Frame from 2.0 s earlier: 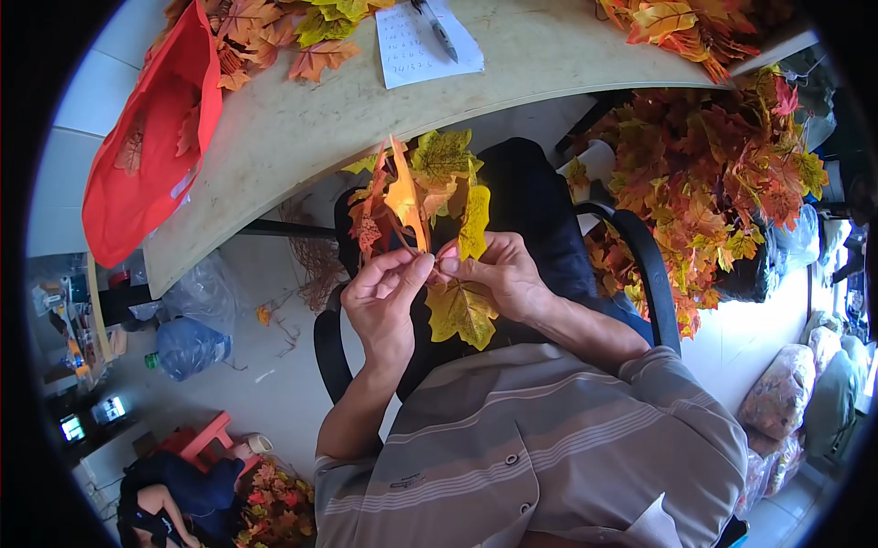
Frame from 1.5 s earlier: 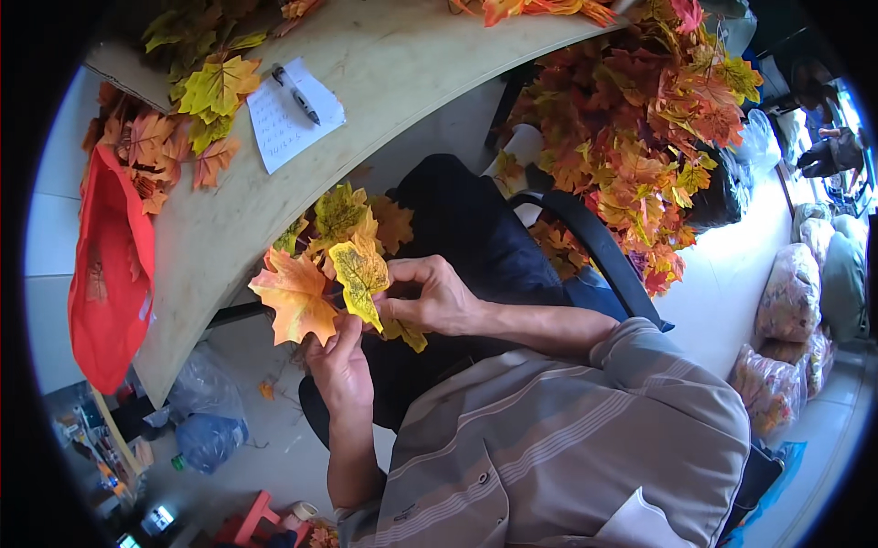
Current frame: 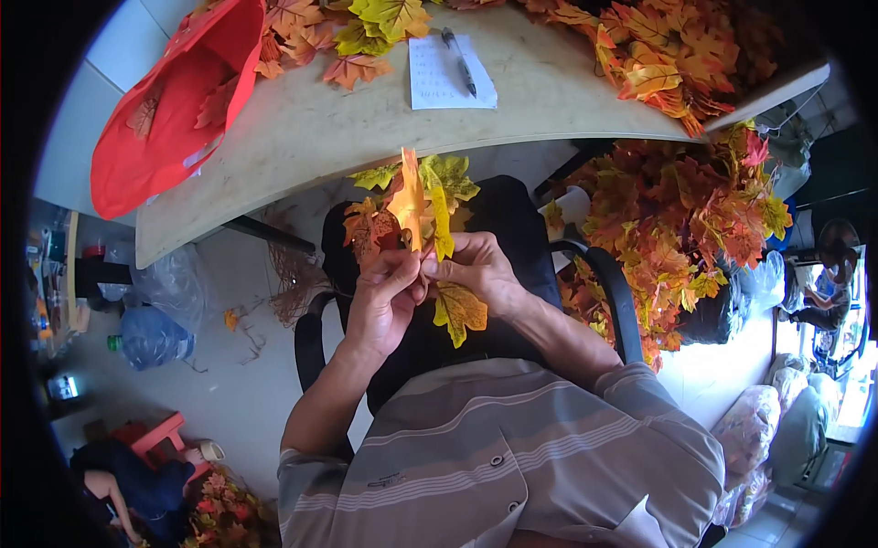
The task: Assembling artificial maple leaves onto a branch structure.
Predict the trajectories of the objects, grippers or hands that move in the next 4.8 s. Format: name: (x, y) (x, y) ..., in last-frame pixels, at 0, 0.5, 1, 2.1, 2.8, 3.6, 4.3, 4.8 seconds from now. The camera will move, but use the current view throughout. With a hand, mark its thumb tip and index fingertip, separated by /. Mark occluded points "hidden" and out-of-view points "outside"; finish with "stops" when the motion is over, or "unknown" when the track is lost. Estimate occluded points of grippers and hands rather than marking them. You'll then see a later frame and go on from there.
artificial maple branch with mixed leaves: (418, 226) (441, 206) (432, 211) (416, 217) (421, 221) (422, 218) (427, 218) (427, 211)
salmon-orange maple leaf sprig: (357, 68) (357, 68) (357, 68) (333, 74) (443, 261) (439, 290) (443, 292) (429, 283)
left hand: (407, 260)/(414, 256) (422, 275)/(438, 278) (417, 276)/(413, 270) (396, 253)/(404, 253) (402, 267)/(406, 260) (407, 274)/(401, 262) (415, 275)/(409, 263) (397, 270)/(402, 267)
right hand: (429, 269)/(419, 262) (466, 221)/(457, 222) (447, 229)/(460, 232) (323, 52)/(329, 50) (443, 280)/(444, 267) (438, 285)/(434, 283) (440, 279)/(435, 277) (426, 273)/(423, 270)

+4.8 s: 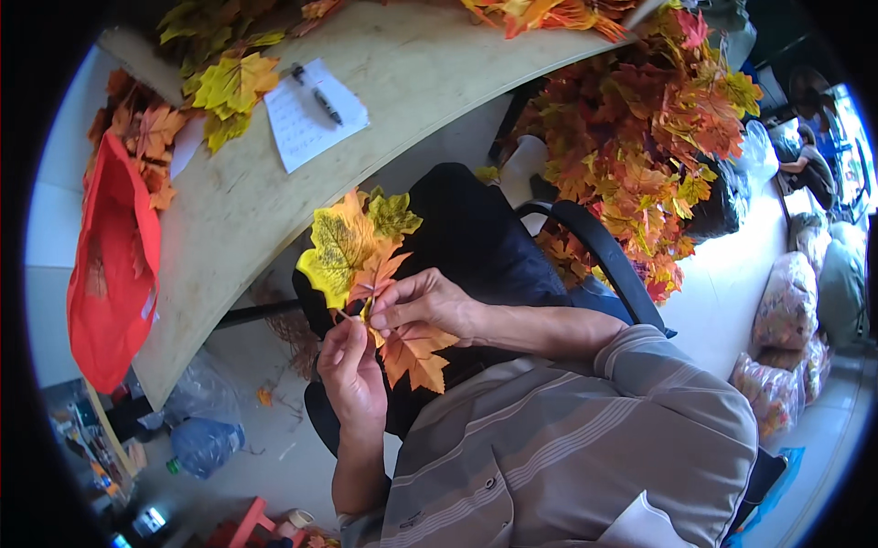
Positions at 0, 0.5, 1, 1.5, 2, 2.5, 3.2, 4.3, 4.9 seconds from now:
artificial maple branch with mixed leaves: (354, 258) (355, 253) (349, 248) (342, 256) (350, 261) (359, 266) (383, 295) (356, 252) (361, 263)
salmon-orange maple leaf sprig: (391, 322) (360, 333) (357, 305) (361, 304) (357, 305) (365, 331) (387, 326) (392, 286) (371, 313)
left hand: (353, 327)/(357, 321) (361, 330)/(363, 306) (357, 321)/(357, 302) (345, 315)/(351, 303) (345, 317)/(349, 297) (344, 312)/(357, 294) (364, 304)/(377, 298) (350, 290)/(357, 278) (341, 315)/(359, 282)
right hand: (378, 320)/(376, 317) (370, 319)/(374, 316) (374, 306)/(374, 302) (370, 306)/(369, 300) (370, 305)/(369, 295) (378, 295)/(392, 277) (531, 211)/(530, 202) (240, 30)/(238, 17) (405, 304)/(388, 280)

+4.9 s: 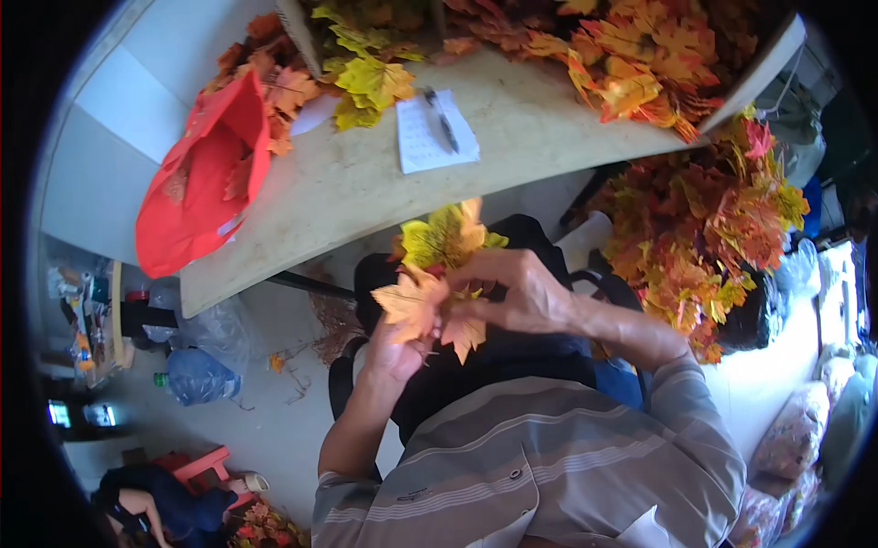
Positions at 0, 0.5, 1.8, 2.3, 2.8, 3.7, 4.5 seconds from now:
salmon-orange maple leaf sprig: (428, 312) (439, 323) (462, 304) (477, 305) (482, 309) (460, 315) (441, 317)
yellow-orange red-tipped maple leaf sprig: hidden hidden hidden hidden hidden (591, 68) (616, 88)
left hand: (405, 303)/(427, 285) (433, 318)/(443, 311) (454, 354)/(459, 356) (441, 332)/(454, 331) (444, 335)/(450, 333) (432, 324)/(439, 332) (426, 315)/(433, 319)
right hand: (465, 310)/(458, 286) (458, 317)/(455, 308) (453, 310)/(449, 309) (457, 288)/(451, 289) (460, 291)/(455, 292) (468, 305)/(463, 302) (612, 44)/(618, 43)

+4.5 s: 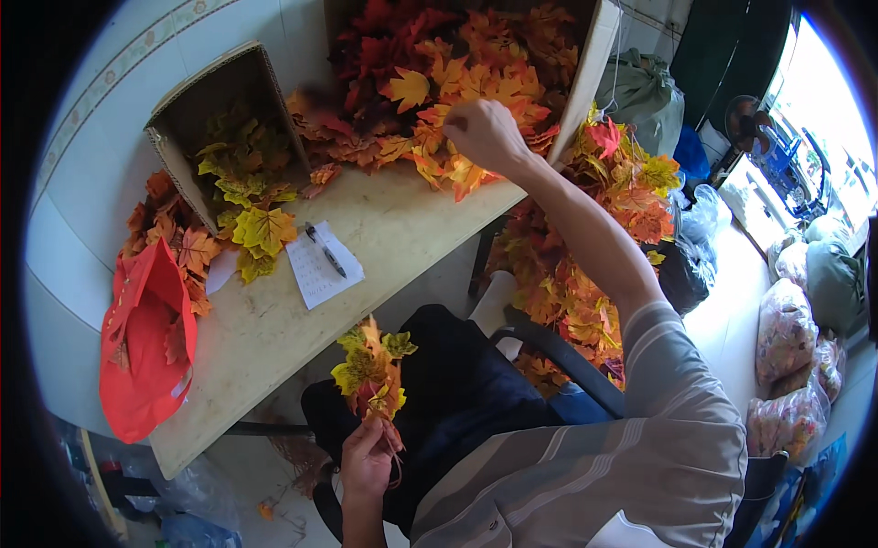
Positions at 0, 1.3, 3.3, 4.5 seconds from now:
artificial maple branch with mixed leaves: (373, 373) (358, 373) (347, 389) (347, 384)
yellow-orange red-tipped maple leaf sprig: (460, 164) (411, 418) (395, 405) (383, 393)
left hand: (373, 421)/(381, 422) (363, 418)/(369, 416) stops
right hand: (445, 126)/(450, 122) (410, 422)/(405, 427) (396, 423)/(385, 412) (384, 423)/(379, 416)

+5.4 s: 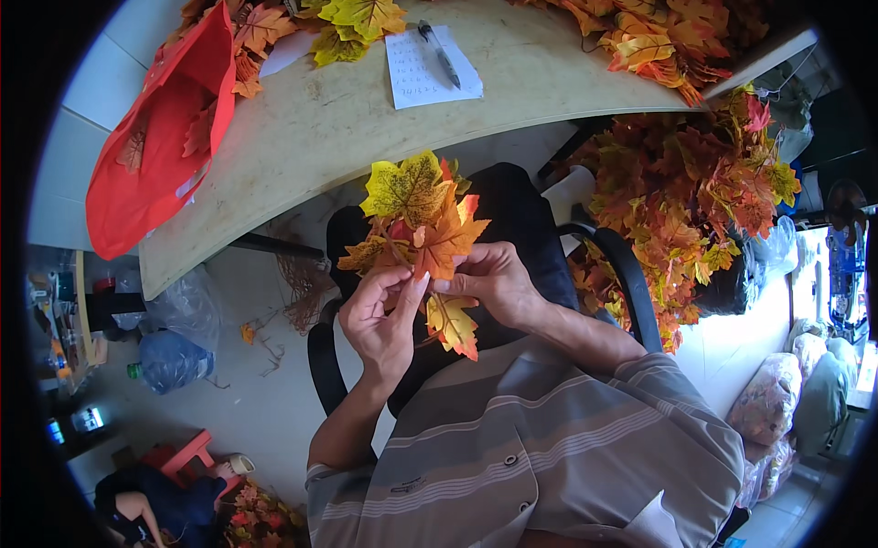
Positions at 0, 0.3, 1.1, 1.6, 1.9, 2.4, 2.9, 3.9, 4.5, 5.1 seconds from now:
artificial maple branch with mixed leaves: (412, 222) (411, 221) (411, 222) (413, 224) (415, 223) (411, 221) (429, 227) (459, 217) (464, 222) (453, 229)
yellow-orange red-tipped maple leaf sprig: (447, 267) (447, 268) (448, 272) (450, 274) (453, 275) (446, 271) (471, 261) (522, 248) (509, 258) (504, 253)
left hand: (418, 281)/(409, 271) (418, 280)/(409, 270) (418, 283)/(409, 271) (419, 281)/(410, 273) (419, 281)/(410, 272) (419, 280)/(412, 269) (412, 280)/(417, 272) (459, 276)/(451, 262) (453, 277)/(456, 271) (452, 272)/(454, 262)
right hand: (441, 284)/(439, 275) (440, 278)/(438, 273) (444, 282)/(435, 269) (443, 278)/(434, 268) (445, 277)/(437, 267) (441, 279)/(433, 267) (457, 290)/(451, 279) (487, 281)/(487, 258) (477, 289)/(482, 258) (481, 280)/(480, 262)

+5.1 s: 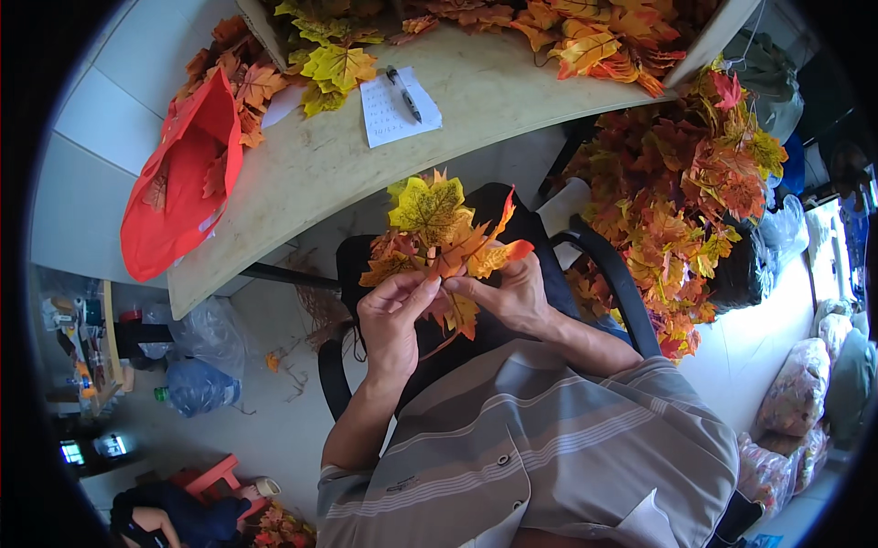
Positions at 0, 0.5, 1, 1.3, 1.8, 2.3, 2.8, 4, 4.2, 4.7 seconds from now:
yellow-orange red-tipped maple leaf sprig: (472, 260) (464, 264) (473, 292) (464, 282) (461, 272) (465, 268) (466, 254) (441, 263) (444, 253) (399, 264)
left hand: (428, 282)/(431, 273) (428, 291)/(429, 289) (427, 300)/(430, 298) (422, 299)/(425, 297) (430, 296)/(432, 293) (448, 303)/(438, 299) (450, 311)/(442, 301) (426, 304)/(421, 301) (428, 299)/(424, 298) (417, 303)/(425, 303)
right hand: (453, 286)/(452, 271) (449, 292)/(450, 279) (449, 307)/(448, 291) (444, 301)/(440, 283) (450, 286)/(448, 272) (456, 274)/(455, 261) (454, 271)/(453, 256) (443, 274)/(450, 265) (444, 269)/(454, 265) (421, 275)/(423, 270)

